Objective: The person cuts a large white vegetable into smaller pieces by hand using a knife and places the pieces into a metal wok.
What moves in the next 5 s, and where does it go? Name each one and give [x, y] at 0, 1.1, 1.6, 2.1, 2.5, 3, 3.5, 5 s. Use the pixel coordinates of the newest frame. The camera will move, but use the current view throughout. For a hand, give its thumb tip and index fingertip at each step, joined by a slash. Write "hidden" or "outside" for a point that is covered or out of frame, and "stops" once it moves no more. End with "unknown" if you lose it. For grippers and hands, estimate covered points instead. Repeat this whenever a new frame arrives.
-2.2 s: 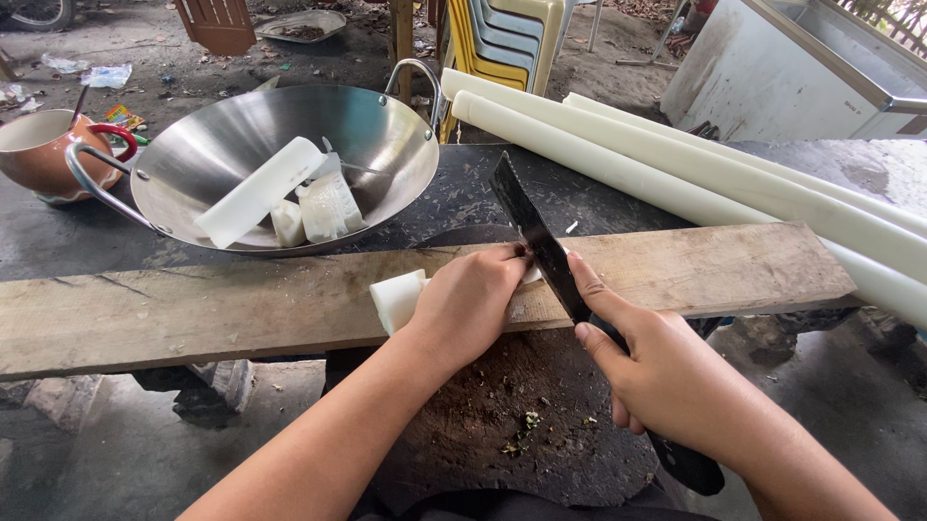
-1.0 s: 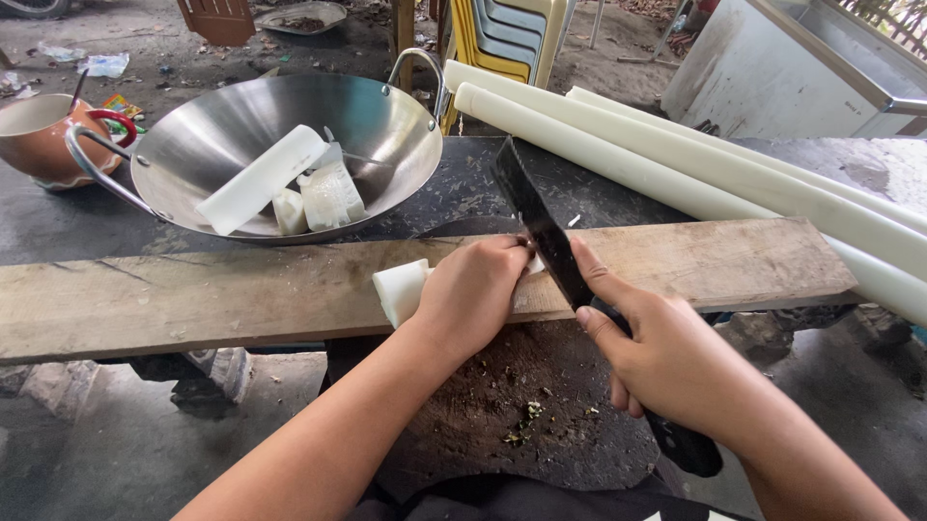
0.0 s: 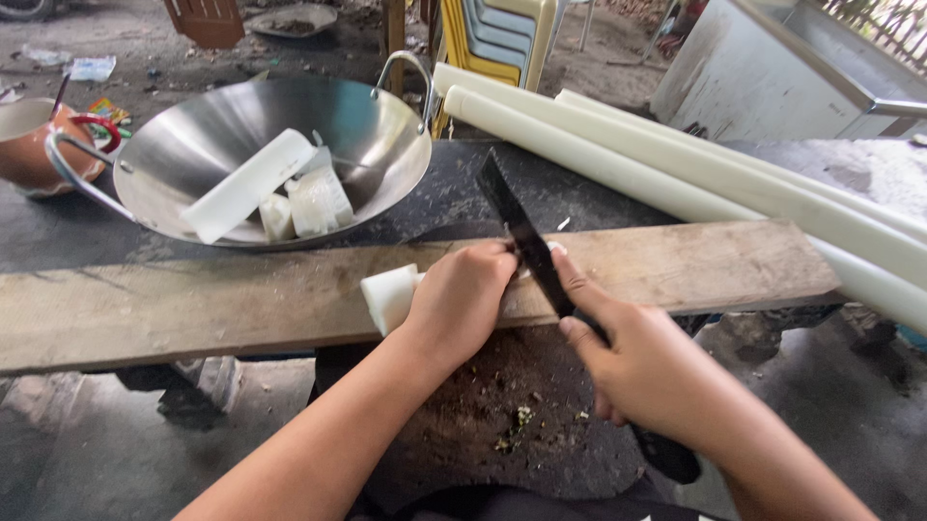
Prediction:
black-handled knife: [552, 287] [554, 289] [546, 295] [546, 300] [552, 289] [552, 293] [544, 295] [532, 296]
right hand: [557, 328]/[557, 253] [559, 329]/[559, 252] [547, 332]/[546, 258] [545, 338]/[545, 259] [556, 328]/[553, 251] [552, 335]/[556, 253] [539, 333]/[541, 256] [530, 331]/[527, 255]

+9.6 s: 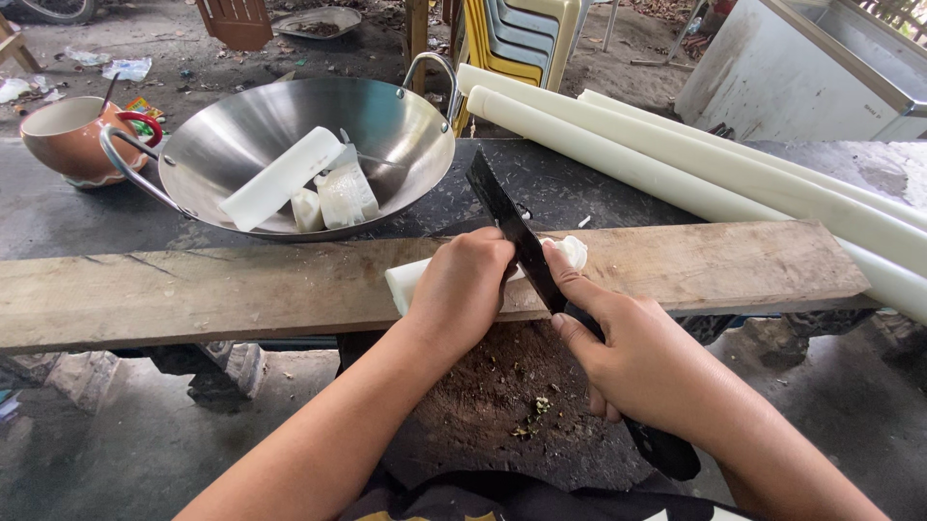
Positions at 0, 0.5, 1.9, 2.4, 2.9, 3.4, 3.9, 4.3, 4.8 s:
black-handled knife: [547, 289] [547, 290] [542, 297] [537, 297] [536, 297] [535, 297] [533, 292] [529, 297] [525, 300]
left hand: [500, 266]/[512, 264] [495, 273]/[514, 265] [484, 277]/[494, 279] [485, 272]/[494, 274] stops
right hand: [550, 325]/[548, 251] [547, 325]/[547, 256] [540, 333]/[543, 255] [532, 333]/[526, 253] [533, 335]/[529, 253] [537, 337]/[537, 259] [532, 328]/[535, 250] [527, 330]/[525, 255] [522, 334]/[519, 260]

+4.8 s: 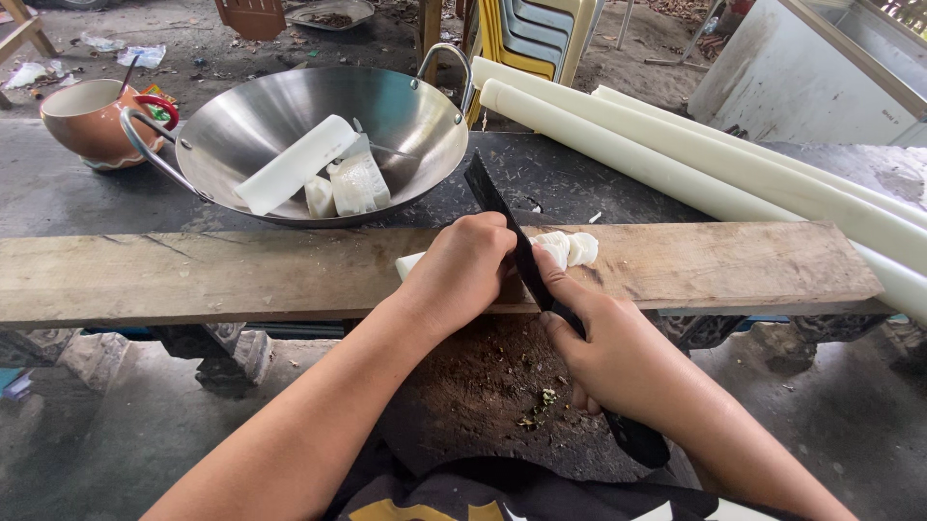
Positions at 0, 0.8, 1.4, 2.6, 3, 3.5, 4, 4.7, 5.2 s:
short white vegetable stalk piece: [410, 265] [403, 265] [400, 263] [400, 263] [400, 264] [400, 265] [399, 263] [455, 270] [495, 275]
left hand: [496, 261]/[504, 260] [497, 258]/[496, 263] [494, 260]/[492, 263] [490, 259]/[496, 258] [493, 257]/[490, 260] [493, 263]/[487, 262] [494, 265]/[492, 263] [486, 270]/[485, 271] [490, 265]/[481, 269]

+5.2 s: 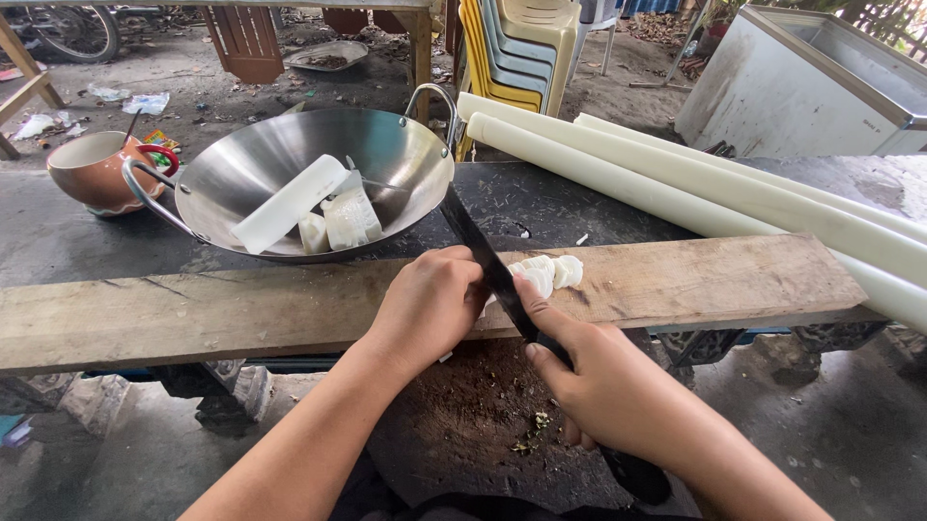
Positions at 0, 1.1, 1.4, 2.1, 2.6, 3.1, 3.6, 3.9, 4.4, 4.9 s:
left hand: [482, 291]/[473, 296] [480, 288]/[474, 291] [480, 293]/[478, 290] [479, 290]/[489, 283] [476, 288]/[480, 286] [476, 285]/[482, 282] [470, 285]/[474, 282] [476, 287]/[482, 284] [472, 278]/[473, 283] [479, 300]/[482, 289]

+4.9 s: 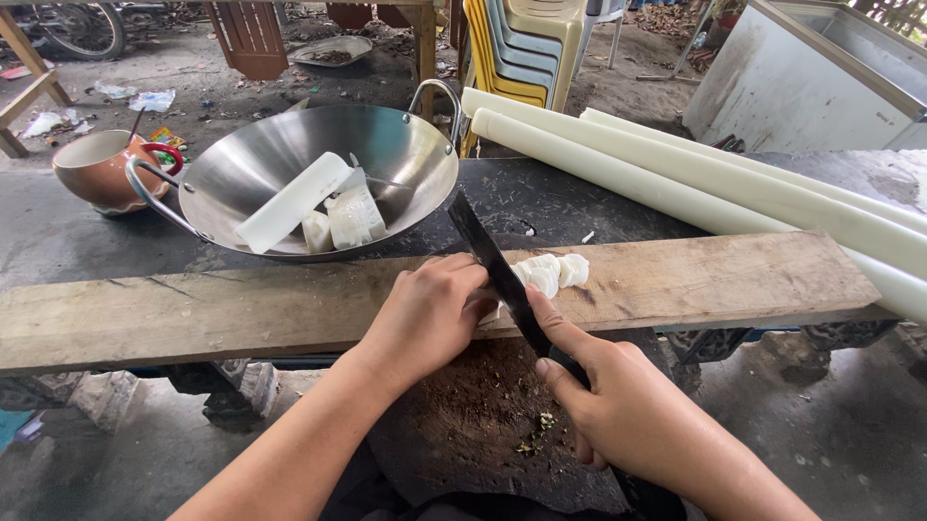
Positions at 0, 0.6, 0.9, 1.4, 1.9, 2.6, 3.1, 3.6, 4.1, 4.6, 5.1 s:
black-handled knife: [533, 331] [538, 323] [539, 318] [650, 260] [656, 270] [648, 268] [643, 265] [641, 264] [630, 257] [625, 253] [616, 253]
short white vegetable stalk piece: [490, 311] [495, 302] [481, 293] [435, 282] stops
bunch of thin white vegetable slices: [549, 274] [549, 274] [549, 274] [549, 274] [592, 261] [598, 259] [556, 201] [532, 202] [438, 162] [392, 173] [398, 186]
left hand: [483, 300]/[486, 288] [494, 291]/[502, 280] [491, 292]/[493, 272] [572, 288]/[558, 240] [598, 287]/[595, 258] [590, 272]/[590, 248] [563, 203]/[556, 216] [523, 187]/[525, 194] [432, 130]/[457, 147] [392, 161]/[400, 175] [403, 170]/[407, 185]
right hand: [527, 371]/[525, 290] [534, 361]/[533, 287] [540, 356]/[542, 281] [638, 300]/[660, 220] [647, 321]/[679, 248] [647, 318]/[667, 251] [631, 311]/[658, 247] [624, 309]/[654, 245] [621, 305]/[645, 241] [610, 297]/[637, 233] [603, 291]/[628, 235]

